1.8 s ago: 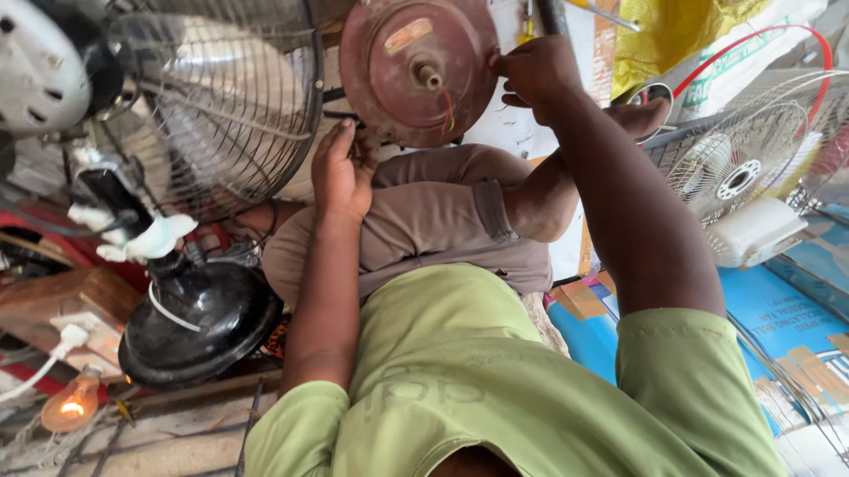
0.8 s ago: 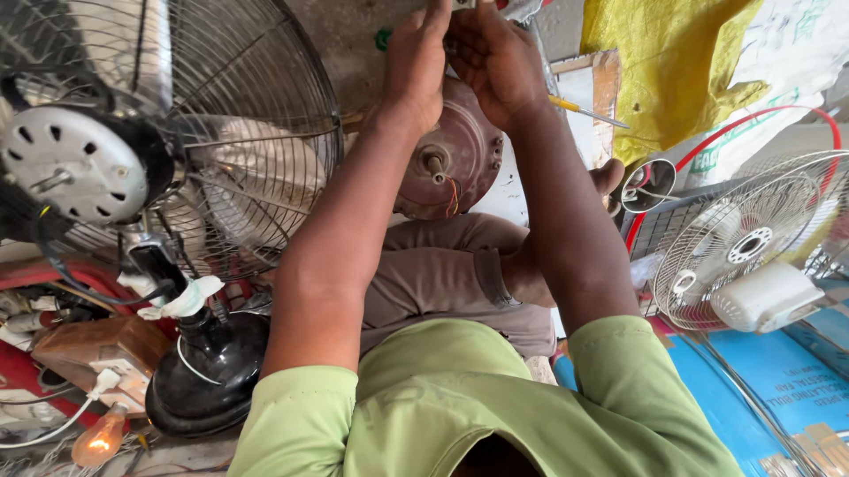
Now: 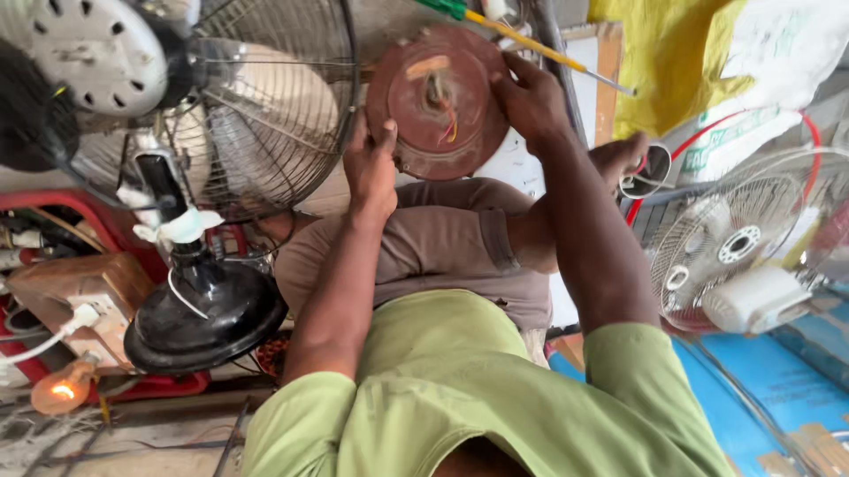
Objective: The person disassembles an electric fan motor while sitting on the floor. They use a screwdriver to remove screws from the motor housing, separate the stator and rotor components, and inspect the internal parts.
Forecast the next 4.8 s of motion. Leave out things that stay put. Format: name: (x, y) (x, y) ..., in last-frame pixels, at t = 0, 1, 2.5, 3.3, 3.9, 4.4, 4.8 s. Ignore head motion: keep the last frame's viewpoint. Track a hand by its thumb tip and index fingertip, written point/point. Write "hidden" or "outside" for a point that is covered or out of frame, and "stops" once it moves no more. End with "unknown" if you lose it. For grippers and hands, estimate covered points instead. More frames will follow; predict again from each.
smooth maroon motor cover: hidden (459, 64) (459, 51) (465, 52) (478, 56) (455, 47) (451, 55)
left hand: (393, 120)/(379, 98) (407, 75)/(390, 44) (416, 54)/(373, 13) (406, 78)/(367, 31) (409, 76)/(362, 24) (405, 75)/(371, 37) (405, 70)/(392, 46)
right hand: (495, 73)/(502, 56) (511, 63)/(532, 28) (507, 41)/(534, 0) (524, 55)/(556, 9) (540, 58)/(571, 8) (518, 58)/(544, 13) (511, 50)/(519, 28)

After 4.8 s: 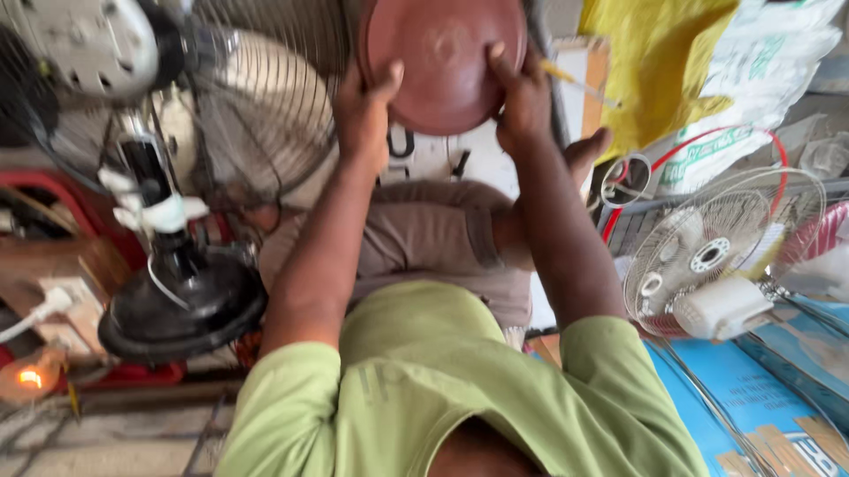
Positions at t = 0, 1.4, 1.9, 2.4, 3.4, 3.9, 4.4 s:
maroon motor housing with yellow rotor ring: hidden (443, 60) (449, 71) (451, 77) (414, 169) (455, 164) (491, 130)
smooth maroon motor cover: (442, 56) outside outside hidden hidden hidden hidden
copper-wound stator with shaft: hidden (446, 57) (453, 78) (455, 86) (449, 188) (387, 143) (427, 81)
left hand: (395, 68)/(383, 43) outside outside unknown
right hand: (499, 54)/(508, 34) (408, 84)/outside (411, 107)/(512, 37) (415, 122)/(510, 51) (438, 237)/(476, 127) (511, 196)/(491, 99) (617, 125)/(566, 61)

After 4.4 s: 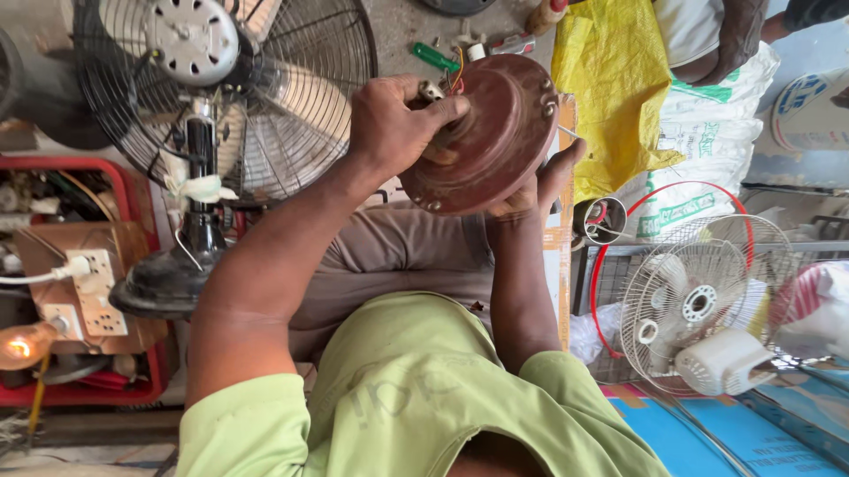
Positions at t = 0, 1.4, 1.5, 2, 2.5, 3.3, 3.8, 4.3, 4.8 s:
maroon motor housing with yellow rotor ring: (483, 134) (521, 137) (518, 136) (490, 138) (484, 139) (493, 135) (487, 135) (483, 139) (480, 140)
copper-wound stator with shaft: (432, 93) (493, 89) (491, 90) (466, 105) (467, 110) hidden hidden hidden (451, 108)
left hand: (467, 102)/(454, 108) (503, 114)/(494, 106) (494, 107)/(486, 105) (463, 89)/(453, 93) (446, 90)/(446, 75) (474, 112)/(463, 103) (449, 107)/(441, 108) (450, 110)/(440, 101) (437, 90)/(441, 81)
right hand: (586, 145)/(541, 101) (552, 139)/(510, 101) (553, 139)/(512, 100) (555, 142)/(516, 99) (554, 142)/(514, 101) (545, 134)/(505, 95) (543, 139)/(504, 101) (538, 141)/(500, 104) (534, 134)/(492, 99)

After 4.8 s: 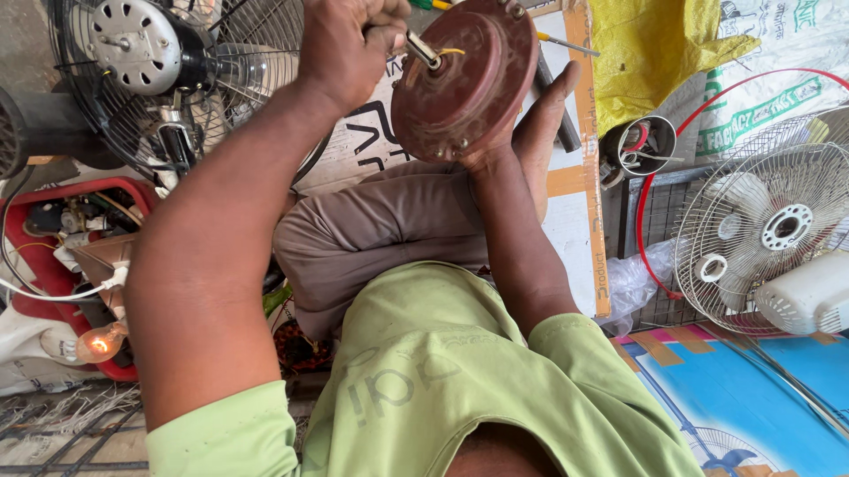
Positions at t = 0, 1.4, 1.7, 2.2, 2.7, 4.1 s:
maroon motor housing with yellow rotor ring: (467, 80) (478, 72) (473, 75) (467, 77) (460, 72) (431, 49)
copper-wound stator with shaft: (423, 50) (436, 32) (429, 39) (421, 46) (408, 45) (449, 85)
left hand: (401, 32)/(402, 21) (425, 40)/(416, 43) (419, 36)/(408, 43) (375, 21)/(375, 13) (389, 51)/(359, 47) (435, 64)/(424, 52)
right hand: (529, 59)/(476, 24) (539, 63)/(496, 24) (538, 66)/(494, 28) (530, 59)/(481, 26) (520, 54)/(463, 36) (468, 51)/(430, 97)

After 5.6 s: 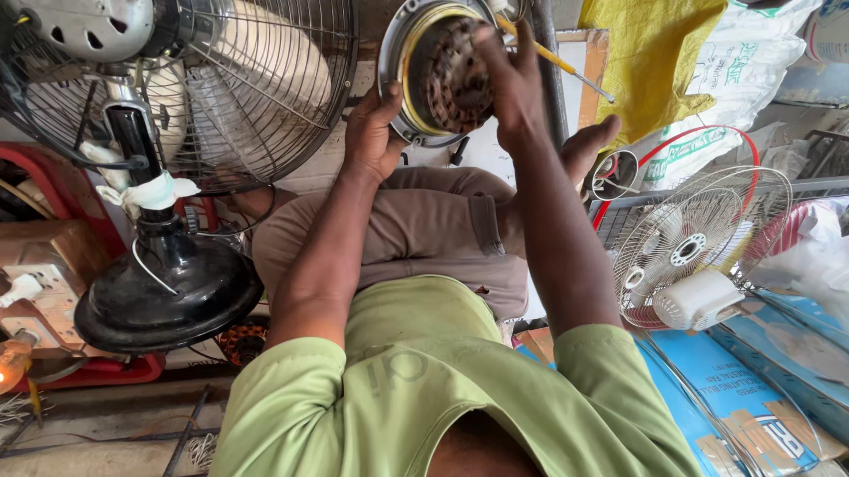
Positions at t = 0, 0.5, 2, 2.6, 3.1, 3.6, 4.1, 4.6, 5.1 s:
maroon motor housing with yellow rotor ring: (438, 72) (439, 61) (467, 50) (430, 73) (385, 70) (379, 80) (373, 79) stops
copper-wound stator with shaft: (458, 74) (435, 101) (471, 115) (495, 138) (528, 153) (518, 144) (530, 151) (507, 116) (508, 109)
left hand: (398, 85)/(403, 66) (426, 93)/(423, 53) (463, 74)/(454, 42) (433, 52)/(419, 48) (389, 82)/(339, 37) (375, 99)/(328, 68) (370, 103)/(299, 74) (371, 104)/(318, 68) (366, 107)/(305, 70)
right hand: (485, 39)/(528, 18) (462, 72)/(452, 62) (509, 77)/(462, 80) (534, 101)/(492, 107) (630, 137)/(526, 92) (613, 120)/(521, 69) (621, 124)/(514, 90) (572, 110)/(507, 72) (577, 110)/(508, 67)

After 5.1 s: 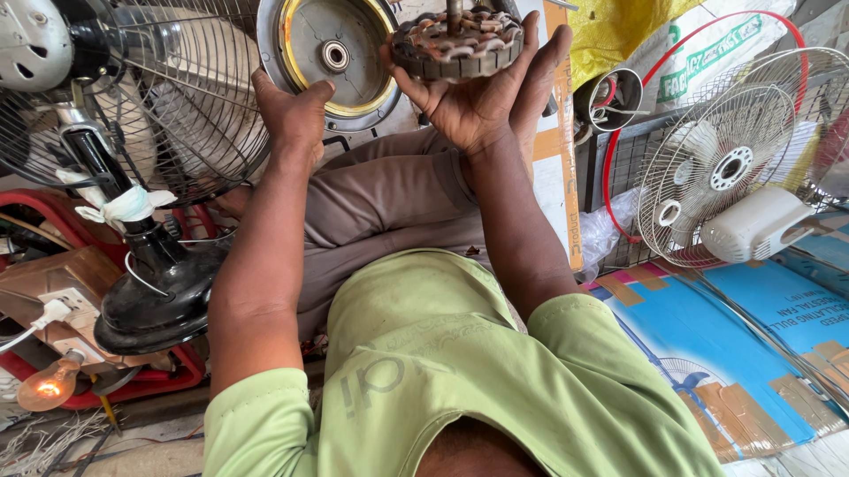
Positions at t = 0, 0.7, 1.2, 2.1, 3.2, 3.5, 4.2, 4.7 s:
maroon motor housing with yellow rotor ring: (330, 56) (265, 107) (305, 109) (317, 112) outside outside (177, 399) (259, 217)
copper-wound stator with shaft: (456, 42) (462, 26) (434, 37) (417, 83) stops
left hand: (330, 85)/(266, 63) (275, 171)/(236, 124) (306, 182)/(273, 137) (310, 186)/(257, 110) (125, 261)/(141, 156) (76, 335)/(20, 204) (239, 311)/(166, 212) (255, 271)/(164, 218)
right hand: (537, 25)/(456, 0) (542, 7)/outside (394, 54)/(418, 4) (391, 227)/(312, 130) outside/(159, 442) unknown

